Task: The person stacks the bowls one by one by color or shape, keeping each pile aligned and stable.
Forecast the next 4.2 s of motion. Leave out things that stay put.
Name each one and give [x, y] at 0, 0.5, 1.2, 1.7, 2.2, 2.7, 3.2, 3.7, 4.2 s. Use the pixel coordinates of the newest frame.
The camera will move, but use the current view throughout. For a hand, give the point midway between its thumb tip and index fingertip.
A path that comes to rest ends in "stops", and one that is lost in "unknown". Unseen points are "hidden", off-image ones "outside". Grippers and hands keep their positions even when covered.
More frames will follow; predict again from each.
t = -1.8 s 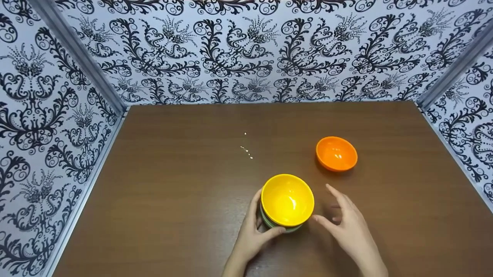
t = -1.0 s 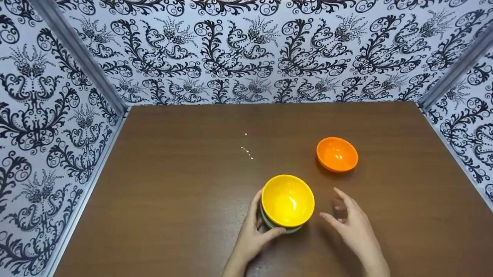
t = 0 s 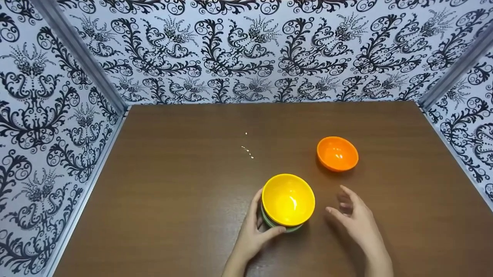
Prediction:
right hand: [336, 199] [342, 191] [352, 176] [354, 171] [353, 166] [351, 163] [348, 160] [345, 156] [345, 156]

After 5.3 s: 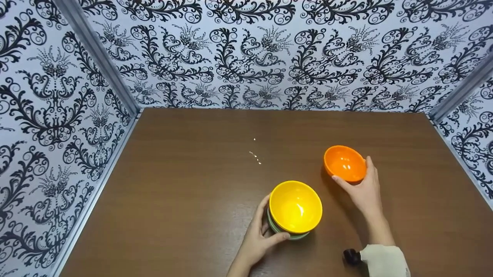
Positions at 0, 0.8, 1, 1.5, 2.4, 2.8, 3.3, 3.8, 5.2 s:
orange plastic bowl: [345, 164] [338, 163] [337, 163] [334, 166] [323, 176] [312, 183] [305, 190] [299, 195] [296, 204]
right hand: [354, 168] [347, 168] [347, 167] [345, 170] [334, 179] [323, 186] [315, 192] [309, 197] [305, 206]

